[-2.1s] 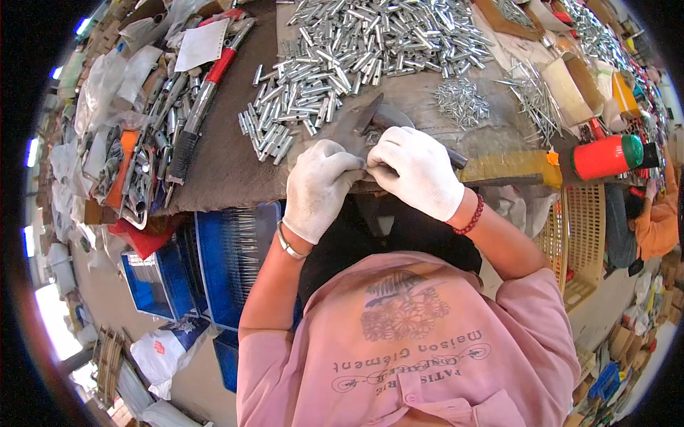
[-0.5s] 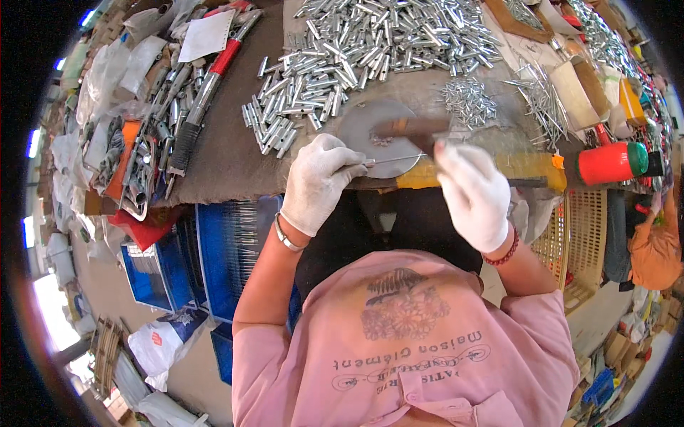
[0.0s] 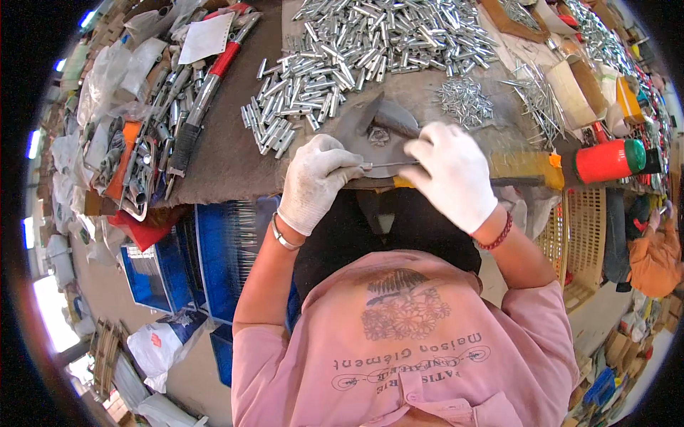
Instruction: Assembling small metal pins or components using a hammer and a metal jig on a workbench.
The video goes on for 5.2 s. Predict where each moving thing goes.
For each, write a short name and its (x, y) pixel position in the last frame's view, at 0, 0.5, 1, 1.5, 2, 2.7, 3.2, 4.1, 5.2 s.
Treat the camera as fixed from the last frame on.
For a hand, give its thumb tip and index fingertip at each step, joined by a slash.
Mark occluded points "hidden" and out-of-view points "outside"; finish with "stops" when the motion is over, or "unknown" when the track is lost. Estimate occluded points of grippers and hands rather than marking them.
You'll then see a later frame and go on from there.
metal sleeve with thin rod attached: (374, 165) (369, 181) (313, 196) hidden hidden hidden hidden hidden hidden
left hand: (356, 174)/(355, 166) (355, 190)/(344, 156) (307, 202)/(288, 178) (253, 249)/(247, 250) (235, 251)/(228, 255) (285, 138)/(276, 128) (272, 136)/(272, 117) (357, 166)/(357, 155) (357, 168)/(358, 161)
right hand: (412, 161)/(412, 149) (388, 220)/(381, 216) (395, 200)/(382, 167) (416, 164)/(401, 140) (411, 172)/(395, 150) (434, 201)/(421, 186) (535, 152)/(535, 149) (413, 156)/(413, 159) (447, 126)/(448, 123)

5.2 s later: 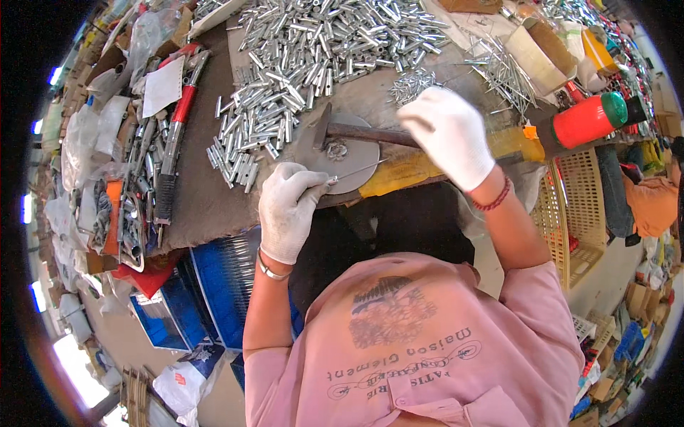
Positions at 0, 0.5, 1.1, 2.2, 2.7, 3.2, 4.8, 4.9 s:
hammer with dark handle: (366, 133) (366, 133) (366, 133) (371, 154) (352, 138) stops
thin metal rod: (360, 170) (361, 169) hidden (364, 170) (361, 170) (352, 206) hidden hidden
left hand: (324, 187)/(323, 180) (325, 187)/(324, 181) (325, 187)/(324, 182) (325, 188)/(324, 181) (326, 189)/(323, 183) (322, 202)/(313, 175) (225, 276)/(224, 279) (215, 279)/(215, 281)
right hand: (405, 125)/(405, 122) (402, 108)/(404, 109) (345, 173)/(341, 170) (404, 174)/(379, 155) (384, 159)/(365, 143) (364, 222)/(361, 216) (376, 172)/(357, 155) (373, 174)/(353, 159)

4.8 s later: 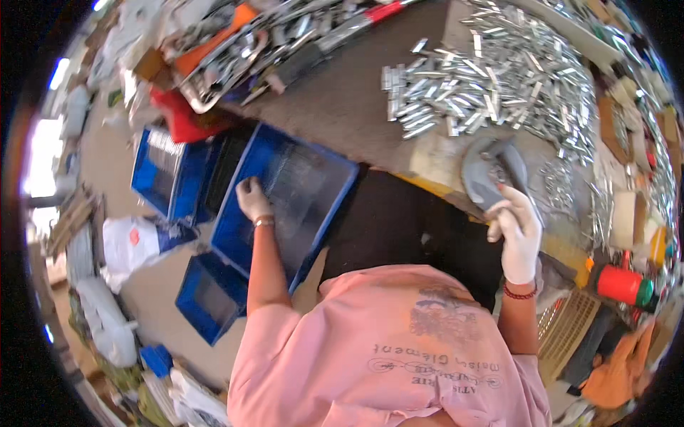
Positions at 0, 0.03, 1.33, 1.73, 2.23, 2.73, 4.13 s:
left hand: (256, 177)/(252, 179) (247, 174)/(245, 175) (462, 186)/(472, 181) (458, 184)/(462, 179) (465, 193)/(468, 186) stops
right hand: (502, 212)/(499, 188) (499, 211)/(495, 188) (583, 213)/(589, 206) (494, 203)/(496, 205) (504, 212)/(505, 211) (502, 211)/(501, 207) (499, 200)/(500, 196)

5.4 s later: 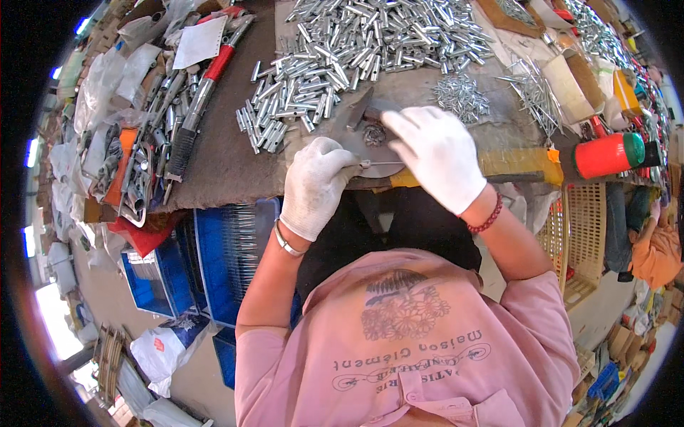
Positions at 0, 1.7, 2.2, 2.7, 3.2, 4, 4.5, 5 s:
hammer with dark handle: (376, 115) (402, 117) stops
silver metal sleeve: (363, 163) (355, 169) (245, 234) hidden hidden hidden hidden hidden
thin metal rod: (387, 163) (369, 202) (265, 246) hidden hidden hidden hidden hidden
silver metal sleeve: hidden hidden hidden hidden hidden (271, 124) (336, 156) (349, 159)
left hand: (354, 173)/(354, 165) (352, 190)/(329, 156) (253, 241)/(244, 237) (252, 247)/(246, 249) (211, 199)/(205, 197) (274, 132)/(274, 116) (314, 147)/(315, 134) (332, 166)/(339, 154)
right hand: (398, 145)/(391, 121) (374, 227)/(370, 218) (416, 158)/(401, 128) (420, 155)/(408, 127) (404, 172)/(388, 158) (542, 130)/(540, 126) (542, 127)/(540, 123) (479, 125)/(474, 119)

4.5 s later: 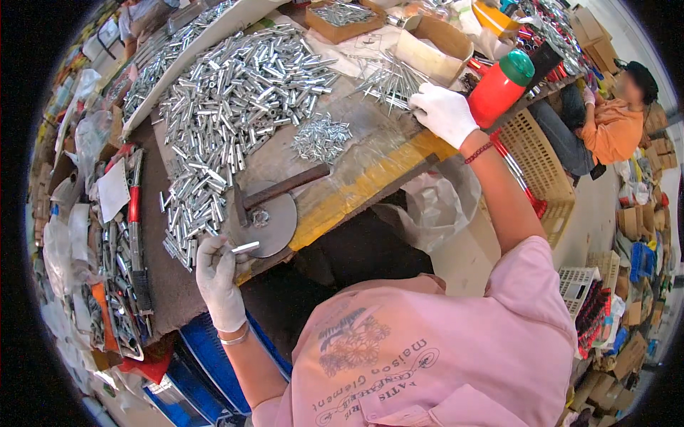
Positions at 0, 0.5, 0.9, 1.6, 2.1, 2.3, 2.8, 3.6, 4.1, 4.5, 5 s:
hammer with dark handle: (278, 189) (278, 189) (278, 189) (278, 189) (278, 189) (278, 189) (278, 189) (278, 189) (278, 196) (287, 228) (278, 213)
silver metal sleeve: (245, 248) (257, 244) (261, 238) (265, 245) stops
thin metal rod: hidden (331, 163) (274, 231) (271, 239) (287, 227) stops
left hand: (224, 250)/(221, 238) (247, 256)/(247, 244) (258, 248)/(253, 243) (264, 251)/(260, 247) stops
right hand: (421, 107)/(417, 105) (342, 155)/(334, 153) (290, 224)/(290, 224) (288, 231)/(285, 229) (343, 160)/(338, 158) (341, 157)/(338, 156) (287, 214)/(284, 214) (275, 234)/(271, 234) (300, 199)/(277, 184) (318, 223)/(288, 223) (313, 222)/(282, 216)

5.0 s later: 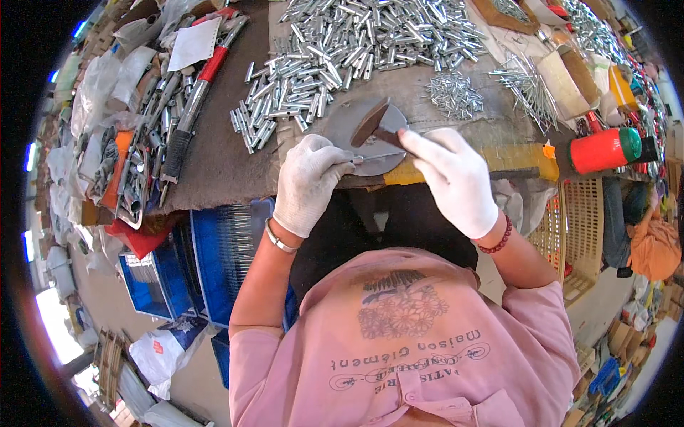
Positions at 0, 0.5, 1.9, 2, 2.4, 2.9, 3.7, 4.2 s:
hammer with dark handle: (393, 138) (393, 139) (391, 119) stops
silver metal sleeve: (356, 160) (356, 161) (241, 223) (242, 247) hidden hidden hidden hidden
thin metal rod: (385, 156) (382, 156) (271, 239) (264, 257) hidden hidden hidden hidden
left hand: (349, 170)/(347, 162) (347, 170)/(344, 162) (254, 232)/(241, 224) (251, 248)/(242, 246) (245, 261)/(237, 263) (199, 223)/(195, 224) (272, 152)/(270, 137) (291, 154)/(290, 145)
right hand: (421, 165)/(401, 143) (412, 161)/(394, 134) (415, 155)/(399, 128) (417, 151)/(402, 126) (418, 147)/(404, 128) (404, 163)/(388, 148) (403, 178)/(395, 166) (528, 113)/(530, 112)

